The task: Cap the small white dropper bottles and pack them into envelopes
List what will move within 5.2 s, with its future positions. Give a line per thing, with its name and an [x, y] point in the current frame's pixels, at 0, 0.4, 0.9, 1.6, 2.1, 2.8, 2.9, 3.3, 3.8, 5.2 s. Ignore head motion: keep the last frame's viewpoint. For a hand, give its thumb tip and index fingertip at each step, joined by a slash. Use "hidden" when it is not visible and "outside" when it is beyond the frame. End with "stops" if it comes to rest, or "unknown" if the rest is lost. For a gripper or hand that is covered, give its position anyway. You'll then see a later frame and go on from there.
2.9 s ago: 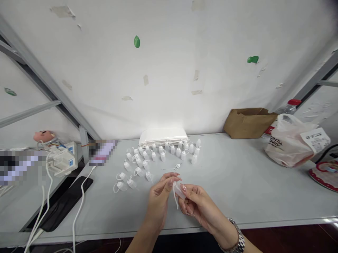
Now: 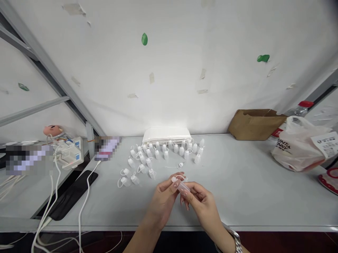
small translucent dropper bottle: [182, 186] [179, 186] [179, 186] [183, 183] [198, 176] [189, 183] [188, 184] [185, 186] [184, 186] [178, 183]
thin white tethered tip cap: [179, 177] [177, 174] [172, 168] [177, 170] [195, 163] [177, 181] [175, 182] [170, 183] [172, 180] [170, 178]
left hand: [178, 180]/[182, 180] [168, 174]/[181, 177] [172, 175]/[180, 176] [171, 172]/[179, 171] [178, 180]/[180, 176] [181, 180]/[182, 177] [180, 180]/[181, 177] [178, 180]/[176, 174] [175, 180]/[175, 177] [172, 176]/[175, 176]
right hand: [181, 189]/[179, 192] [184, 184]/[175, 195] [183, 183]/[176, 198] [186, 181]/[178, 195] [202, 178]/[194, 181] [192, 188]/[191, 184] [191, 189]/[190, 185] [192, 192]/[185, 184] [185, 189]/[183, 187] [181, 177]/[182, 193]

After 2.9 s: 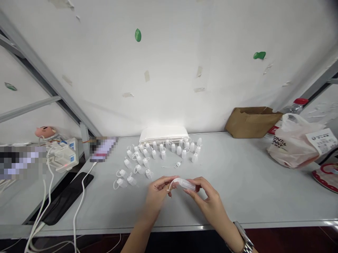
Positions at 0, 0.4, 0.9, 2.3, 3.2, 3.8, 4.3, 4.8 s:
small translucent dropper bottle: [185, 184] [182, 186] [181, 186] [175, 183] [175, 183] [178, 182] [179, 194] [175, 198]
thin white tethered tip cap: [172, 183] [167, 183] [169, 181] [167, 178] [166, 177] [167, 178] [169, 194] [168, 187]
left hand: [177, 180]/[178, 177] [174, 180]/[173, 174] [172, 181]/[171, 177] [169, 177]/[172, 177] [167, 176]/[170, 178] [170, 180]/[172, 175] [176, 194]/[178, 192] [171, 182]/[173, 191]
right hand: [188, 189]/[187, 185] [189, 192]/[182, 184] [182, 189]/[180, 188] [178, 178]/[179, 193] [181, 177]/[178, 198] [181, 186]/[179, 183] [184, 199]/[177, 191] [182, 203]/[176, 197]

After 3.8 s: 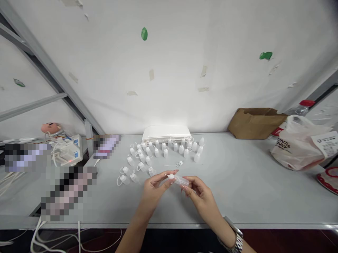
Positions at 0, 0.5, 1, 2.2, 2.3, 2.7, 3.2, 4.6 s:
small translucent dropper bottle: [181, 181] [182, 192] [177, 196] [179, 185] [179, 186] [189, 174] [186, 178] [184, 188]
thin white tethered tip cap: [170, 176] [172, 191] [171, 185] [170, 182] [170, 182] [178, 174] [174, 177] [171, 177]
left hand: [173, 178]/[175, 173] [179, 192]/[181, 190] [174, 180]/[176, 189] [173, 182]/[177, 180] [174, 183]/[178, 179] [173, 184]/[165, 165] [170, 180]/[171, 182] [168, 174]/[167, 182]
right hand: [183, 184]/[182, 182] [186, 197]/[179, 189] [185, 201]/[178, 195] [183, 181]/[190, 201] [183, 180]/[189, 204] [193, 180]/[186, 178] [190, 185]/[185, 182] [188, 193]/[182, 192]

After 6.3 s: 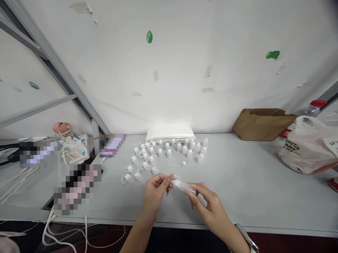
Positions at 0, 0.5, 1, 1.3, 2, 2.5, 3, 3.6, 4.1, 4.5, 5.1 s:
small translucent dropper bottle: [184, 186] [184, 184] [181, 188] [151, 182] [154, 172] [150, 181] stops
thin white tethered tip cap: [176, 176] [176, 172] [171, 177] [150, 178] [149, 175] stops
small translucent dropper bottle: [205, 142] [205, 142] [205, 142] [205, 142] [206, 142] [226, 142] [222, 160] [207, 169] [190, 181] [191, 183] [190, 187]
thin white tethered tip cap: [173, 165] [173, 165] [173, 165] [173, 165] [173, 165] hidden hidden hidden [182, 169] [186, 176] [185, 179]
left hand: [172, 175]/[173, 182] [168, 173]/[170, 180] [179, 189]/[180, 189] [154, 186]/[152, 182] [157, 201]/[154, 179] [177, 172]/[178, 162] [176, 167]/[178, 168] [182, 169]/[181, 167] [183, 168]/[184, 169] [186, 176]/[190, 174] [185, 177]/[189, 179]
right hand: [188, 193]/[183, 193] [189, 188]/[182, 190] [183, 194]/[176, 193] [189, 186]/[184, 184] [208, 145]/[206, 138] [220, 143]/[223, 143] [219, 163]/[221, 161] [206, 173]/[206, 171] [190, 183]/[188, 179] [190, 186]/[187, 184] [188, 190]/[186, 190]

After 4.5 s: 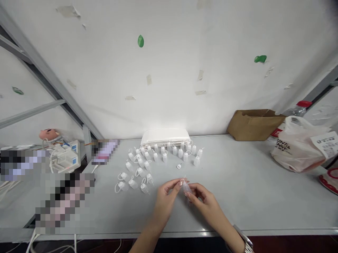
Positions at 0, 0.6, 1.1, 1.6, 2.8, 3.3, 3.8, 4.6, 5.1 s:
small translucent dropper bottle: [186, 188] [186, 193] [185, 193] [186, 190] [178, 188] [175, 194] [175, 186] [175, 192] [176, 193]
thin white tethered tip cap: [182, 181] [181, 184] [181, 183] [183, 177] [170, 182] [172, 182] [169, 178] [169, 184] [167, 184]
left hand: [182, 181]/[186, 179] [181, 183]/[185, 184] [181, 182]/[185, 182] [177, 181]/[184, 184] [172, 179]/[176, 175] [172, 179]/[180, 179] [172, 178]/[177, 174] [168, 179]/[174, 178] [172, 181]/[177, 179]
right hand: [186, 191]/[183, 189] [184, 196]/[183, 195] [183, 195]/[181, 194] [187, 186]/[192, 202] [178, 189]/[175, 190] [179, 199]/[173, 191] [178, 184]/[180, 200] [179, 185]/[175, 201] [177, 197]/[174, 194]

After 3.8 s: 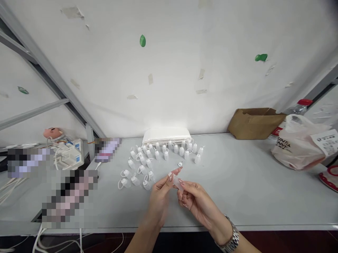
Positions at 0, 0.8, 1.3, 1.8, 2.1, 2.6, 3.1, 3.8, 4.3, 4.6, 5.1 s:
small translucent dropper bottle: [177, 182] [177, 187] [178, 188] [177, 190] [177, 186] [175, 186] [178, 188] [174, 179] [177, 182] [177, 183] [177, 188]
thin white tethered tip cap: [171, 175] [171, 181] [169, 180] [169, 182] [175, 194] [174, 195] [171, 184] [169, 178] [168, 178] [168, 178] [169, 183]
left hand: [173, 175]/[178, 171] [169, 175]/[175, 175] [174, 177]/[179, 176] [174, 179]/[178, 179] [174, 177]/[180, 174] [172, 176]/[178, 178] [170, 175]/[177, 178] [169, 174]/[173, 172] [166, 173]/[172, 171] [166, 173]/[175, 171] [168, 175]/[175, 177]
right hand: [180, 180]/[182, 196] [181, 182]/[177, 197] [178, 193]/[175, 191] [176, 194]/[174, 193] [177, 183]/[182, 197] [176, 185]/[179, 198] [181, 192]/[178, 188] [180, 182]/[172, 176] [180, 186]/[177, 181] [180, 188]/[177, 186] [180, 192]/[177, 191]

